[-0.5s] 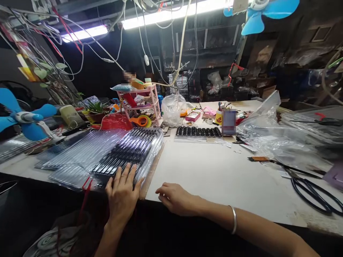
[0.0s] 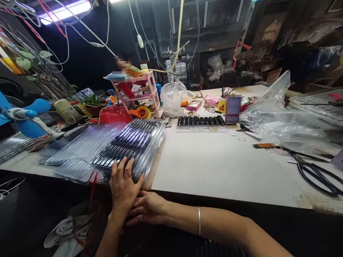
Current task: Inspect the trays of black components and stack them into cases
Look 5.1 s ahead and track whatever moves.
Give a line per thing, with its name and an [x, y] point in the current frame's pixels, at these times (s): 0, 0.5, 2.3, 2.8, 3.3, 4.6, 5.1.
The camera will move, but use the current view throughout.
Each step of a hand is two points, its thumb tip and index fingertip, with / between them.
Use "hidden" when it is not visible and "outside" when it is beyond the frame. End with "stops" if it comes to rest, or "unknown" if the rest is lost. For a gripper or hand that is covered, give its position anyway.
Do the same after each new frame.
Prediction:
tray of black components: [130, 145] [130, 145] [129, 146] [132, 145] [134, 145] [125, 158] [124, 158]
clear ribbed plastic lid: [130, 143] [130, 143] [129, 143] [132, 143] [134, 142] [125, 156] [125, 156]
left hand: [141, 171]/[133, 159] [146, 174]/[136, 158] [87, 165]/[92, 162] [89, 161]/[98, 161] [94, 160]/[99, 162] [74, 181]/[89, 176] [109, 186]/[103, 175]
right hand: [136, 211]/[128, 196] [143, 208]/[140, 194] [136, 194]/[135, 176] [136, 208]/[138, 193] [135, 213]/[141, 188] unknown

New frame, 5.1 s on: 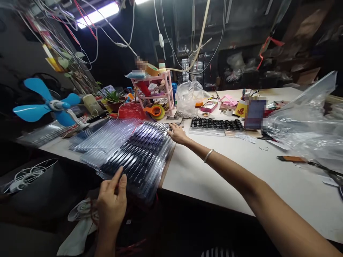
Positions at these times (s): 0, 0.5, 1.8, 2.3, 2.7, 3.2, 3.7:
tray of black components: [139, 153] [151, 176] [233, 169] [236, 168] [236, 168] [239, 182] [241, 196]
clear ribbed plastic lid: [139, 151] [151, 173] [233, 166] [186, 154] [152, 146] stops
left hand: [125, 178]/[121, 167] [105, 191]/[111, 184] [197, 163]/[194, 157] unknown
right hand: [167, 132]/[167, 125] [192, 155]/[191, 145] [283, 180]/[277, 169] [297, 179]/[294, 166] [293, 182]/[287, 170] [318, 208]/[303, 195] [340, 218]/[320, 206]

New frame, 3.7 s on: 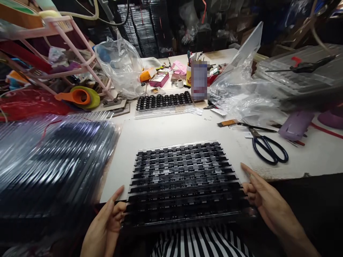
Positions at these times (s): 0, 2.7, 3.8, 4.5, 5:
tray of black components: [183, 183] [178, 169] [179, 166] [178, 163] [175, 163]
left hand: [118, 199]/[124, 187] [130, 172]/[129, 158] [132, 166]/[134, 154] [131, 168]/[129, 156] unknown
right hand: [249, 176]/[241, 164] [220, 153]/[212, 147] [217, 151]/[215, 147] [223, 149]/[217, 148] [220, 149]/[211, 146]

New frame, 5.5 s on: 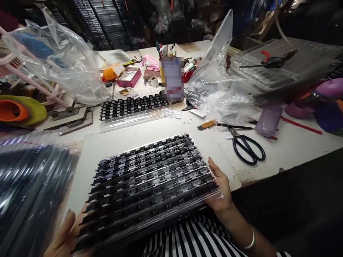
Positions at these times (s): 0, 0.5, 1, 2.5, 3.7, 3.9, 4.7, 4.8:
tray of black components: [149, 186] [151, 179] [151, 177] [155, 174] [149, 170] [149, 169] [150, 168] [151, 166]
left hand: [80, 221]/[87, 196] [90, 211]/[88, 191] [90, 213]/[88, 191] [93, 212]/[95, 186] unknown
right hand: [205, 159]/[193, 156] [203, 159]/[192, 157] [202, 159]/[190, 157] [205, 162]/[201, 155] [204, 161]/[197, 149] [205, 160]/[198, 149] [205, 160]/[197, 155] [205, 160]/[196, 156]

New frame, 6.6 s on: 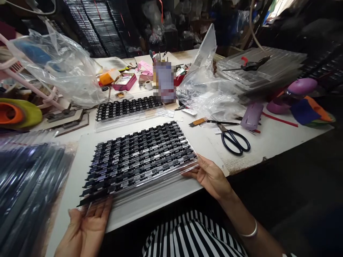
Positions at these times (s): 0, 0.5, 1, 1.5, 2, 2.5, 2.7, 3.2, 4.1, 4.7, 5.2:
tray of black components: [142, 158] [141, 158] [143, 157] [142, 156] [147, 154] [148, 156] [145, 168] [137, 172] [142, 171] [144, 174] [140, 173]
left hand: [73, 208]/[86, 193] [75, 207]/[83, 198] [69, 211]/[82, 190] [70, 213]/[82, 195] [67, 211]/[81, 197] [66, 212]/[75, 203] [60, 216]/[72, 195] [104, 234]/[93, 215] [102, 168]/[98, 151] [71, 194]/[68, 181] [51, 192]/[59, 177]
right hand: [198, 157]/[188, 156] [199, 156]/[190, 162] [203, 156]/[194, 160] [202, 156]/[194, 157] [202, 157]/[195, 157] [202, 165]/[195, 165] [186, 198]/[181, 207] [177, 156]/[172, 149] [181, 200]/[166, 190] [194, 157]/[191, 152] [189, 143]/[183, 138]

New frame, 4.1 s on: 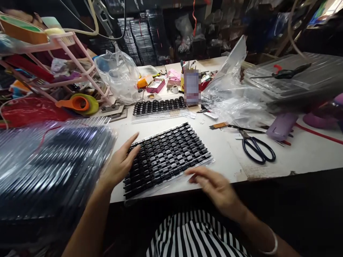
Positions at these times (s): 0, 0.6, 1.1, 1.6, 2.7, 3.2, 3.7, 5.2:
clear ribbed plastic lid: [56, 171] [56, 171] [56, 171] [56, 171] [56, 171] [56, 171] [56, 171] [160, 150]
left hand: [141, 147]/[139, 134] [118, 162]/[116, 154] [109, 157]/[112, 149] [106, 157]/[106, 148] unknown
right hand: [199, 181]/[187, 171] [212, 153]/[209, 150] [209, 140]/[204, 135] [215, 141]/[207, 134] [198, 144]/[198, 132] [213, 159]/[210, 150] unknown

